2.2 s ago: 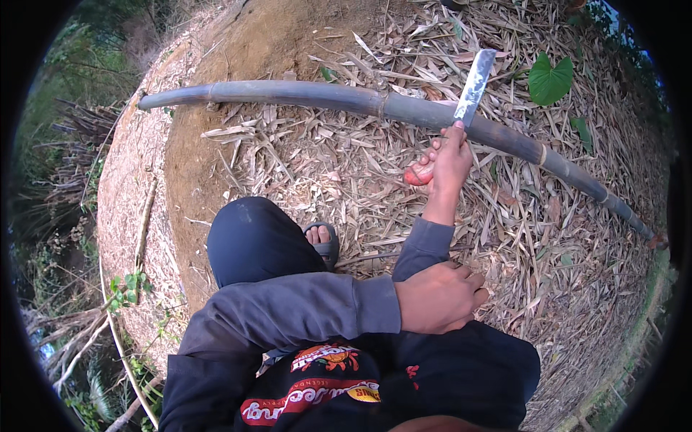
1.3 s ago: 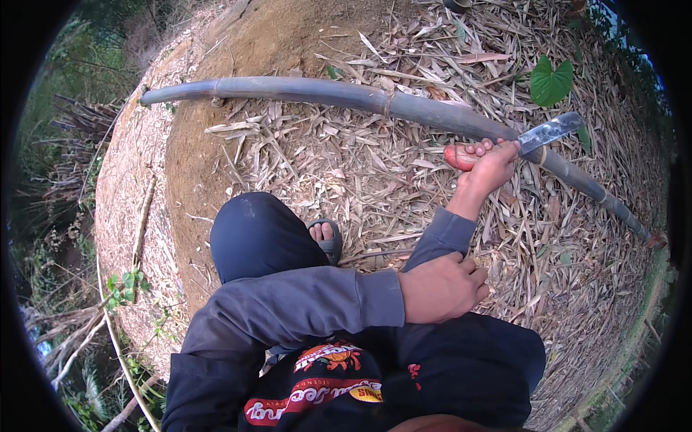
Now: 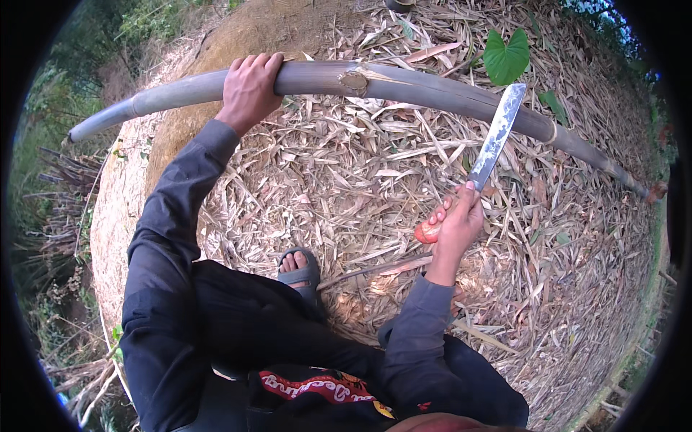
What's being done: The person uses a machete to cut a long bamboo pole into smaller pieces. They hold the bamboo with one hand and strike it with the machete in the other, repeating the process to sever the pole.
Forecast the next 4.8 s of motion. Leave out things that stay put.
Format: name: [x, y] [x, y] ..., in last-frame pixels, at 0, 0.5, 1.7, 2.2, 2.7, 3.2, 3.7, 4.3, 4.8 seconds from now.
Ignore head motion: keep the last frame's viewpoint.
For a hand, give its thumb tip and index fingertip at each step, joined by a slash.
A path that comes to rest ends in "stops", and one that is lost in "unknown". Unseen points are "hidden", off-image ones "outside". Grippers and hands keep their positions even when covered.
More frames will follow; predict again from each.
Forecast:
machete with red handle: [484, 164] [444, 156] [399, 153] [394, 143] [399, 147] [387, 165] [401, 163] [424, 166] [441, 155]
long bamboo pole: [363, 80] [380, 109] [384, 135] [382, 118] [391, 124] [383, 141] [380, 139] stops
left hand: [278, 86]/[281, 60] [309, 112]/[310, 91] [310, 137]/[311, 116] [306, 139]/[307, 101] [215, 144]/[221, 122] [216, 146]/[212, 131] stops
right hand: [471, 182]/[456, 190] [435, 175]/[424, 185] [397, 171]/[390, 192] [394, 160]/[386, 181] [403, 167]/[394, 186] [416, 180]/[407, 199] [408, 185]/[395, 207] [444, 175]/[422, 187] [439, 176]/[421, 192]

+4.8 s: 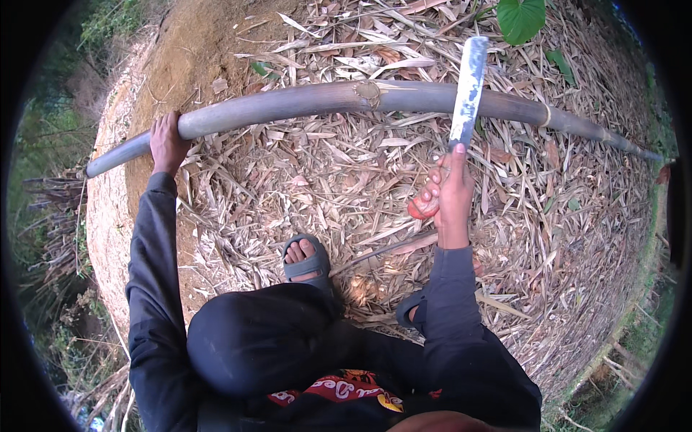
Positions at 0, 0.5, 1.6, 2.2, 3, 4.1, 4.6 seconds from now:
machete with red handle: [463, 124] [391, 135] [485, 141] [392, 127] [482, 130] [381, 127] [481, 128]
right hand: [461, 148]/[442, 165] [420, 154]/[402, 176] [470, 147]/[445, 150] [396, 153]/[390, 175] [478, 141]/[451, 153] [407, 138]/[398, 162] [456, 134]/[431, 151]

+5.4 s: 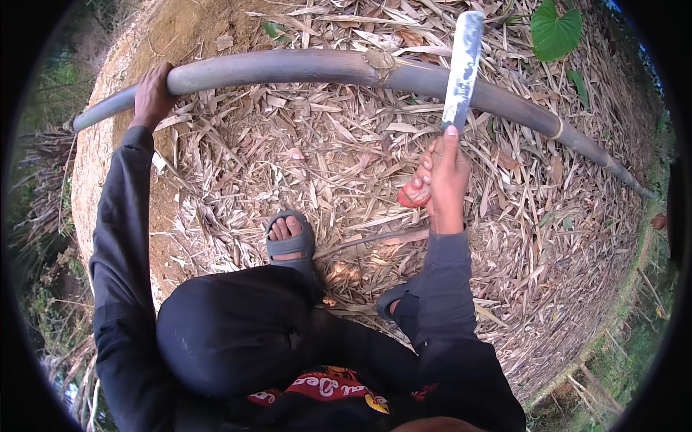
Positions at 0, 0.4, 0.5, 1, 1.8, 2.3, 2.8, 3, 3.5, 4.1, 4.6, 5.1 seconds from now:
machete with red handle: [456, 105] [478, 131] [410, 102] [438, 113] [471, 105] [399, 110] [472, 140] [434, 111] [391, 106] [387, 103] [484, 117] [477, 112]
long bamboo pole: [387, 70] [396, 69] [384, 69] [394, 71] [384, 81] [377, 75] [385, 71] [380, 67] [373, 73] [367, 71] [378, 73] [371, 65]
right hand: [451, 134]/[433, 154] [432, 128]/[413, 152] [423, 120]/[409, 146] [420, 126]/[404, 149] [455, 135]/[437, 160] [399, 135]/[390, 165] [457, 146]/[425, 153] [432, 137]/[412, 166] [409, 130]/[399, 159] [442, 124]/[429, 153] [475, 126]/[452, 149] [472, 130]/[450, 148]

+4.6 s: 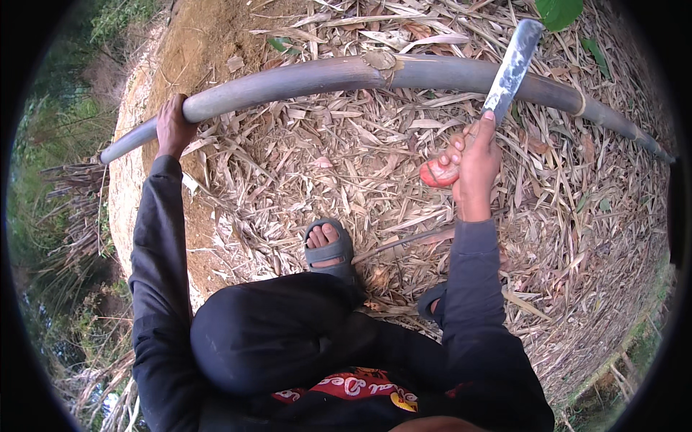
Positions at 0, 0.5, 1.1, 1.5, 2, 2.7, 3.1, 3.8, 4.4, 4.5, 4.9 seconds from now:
machete with red handle: [498, 102] [492, 97] [470, 119] [469, 97] [535, 191] [531, 180] [607, 195] [587, 203] [634, 192] [617, 174] [615, 174]
long bamboo pole: [389, 71] [382, 65] [351, 62] [478, 114] [602, 176] [586, 173] [608, 182] [634, 198] [631, 202] [626, 197] [634, 193]
left hand: [196, 114]/[190, 102] [195, 111]/[189, 94] [188, 115]/[190, 94] [240, 138]/[237, 117] [452, 181]/[444, 150] [375, 217]/[370, 207] [374, 204]/[366, 173] [374, 217]/[371, 181] [364, 193]/[382, 148] [369, 191]/[386, 145] [374, 182]/[381, 147]
right hand: [491, 112]/[472, 140] [489, 117]/[471, 139] [455, 148]/[444, 164] [485, 168]/[504, 149] [548, 224]/[561, 222] [543, 208]/[553, 205] [587, 227]/[597, 231] [597, 231]/[609, 232] [612, 234]/[618, 243] [599, 215]/[610, 220] [602, 214]/[608, 225]

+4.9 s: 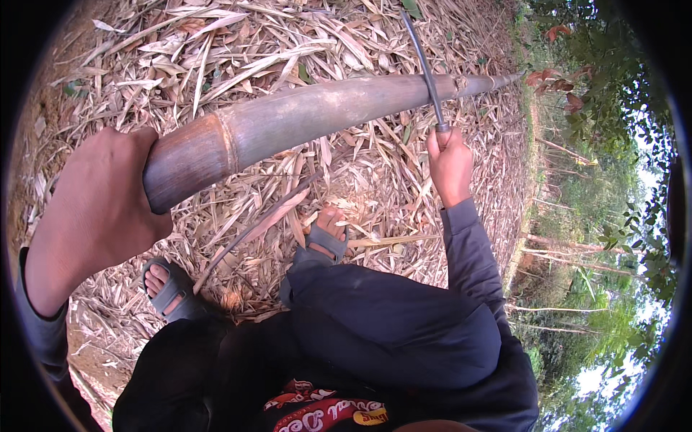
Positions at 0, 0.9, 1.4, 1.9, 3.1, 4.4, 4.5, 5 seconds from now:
machete with red handle: [434, 92] [341, 104] [447, 116] [458, 124] [462, 136] [438, 133] [394, 132] [363, 135]
long bamboo pole: [454, 85] [454, 92] [471, 98] [463, 99] [455, 96] [448, 105] stops
left hand: [140, 204]/[133, 164] [150, 235]/[139, 193] [156, 261]/[143, 213] [167, 261]/[150, 217] [138, 256]/[122, 194] [170, 244]/[156, 206] [165, 246]/[148, 207] [164, 244]/[146, 207]
right hand: [432, 132]/[443, 140] [390, 141]/[408, 136] [453, 146]/[467, 146] [455, 153]/[467, 161] [461, 159]/[454, 180] [428, 164]/[433, 177] [403, 168]/[416, 172] [390, 165]/[407, 165]

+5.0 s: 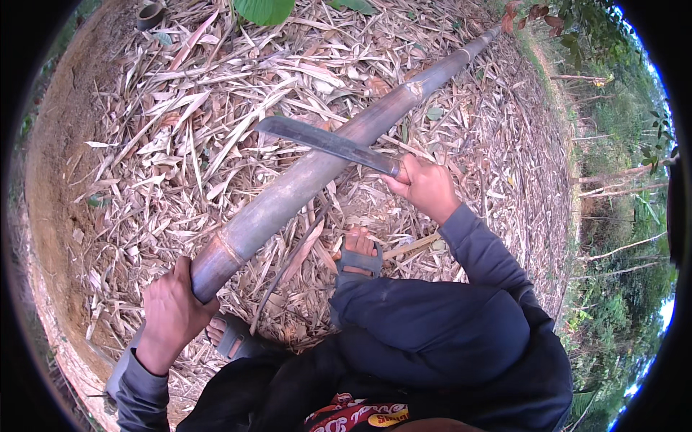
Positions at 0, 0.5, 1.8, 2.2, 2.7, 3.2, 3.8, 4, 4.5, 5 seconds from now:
machete with red handle: [357, 153] [481, 115] [407, 100] [445, 104] [445, 78] [447, 75] [458, 121] [351, 169] [363, 162] [415, 126]
long bamboo pole: [413, 92] [401, 99] [399, 104] [397, 118] [384, 123] [378, 129] [390, 120] [397, 114] [398, 109] [402, 114]
left hand: [209, 299]/[187, 274] [208, 295]/[189, 273] [194, 304]/[176, 272] [205, 311]/[186, 284] [212, 314]/[186, 291] [212, 311]/[190, 288] [232, 306]/[210, 285] [229, 302]/[206, 280] stops
right hand: [392, 172]/[410, 165] [474, 137]/[471, 152] [431, 120]/[449, 119] [466, 113]/[486, 118] [465, 78]/[490, 81] [458, 88]/[469, 97] [451, 148]/[446, 165] [375, 194]/[394, 193] [391, 172]/[409, 167] [418, 160]/[434, 166]

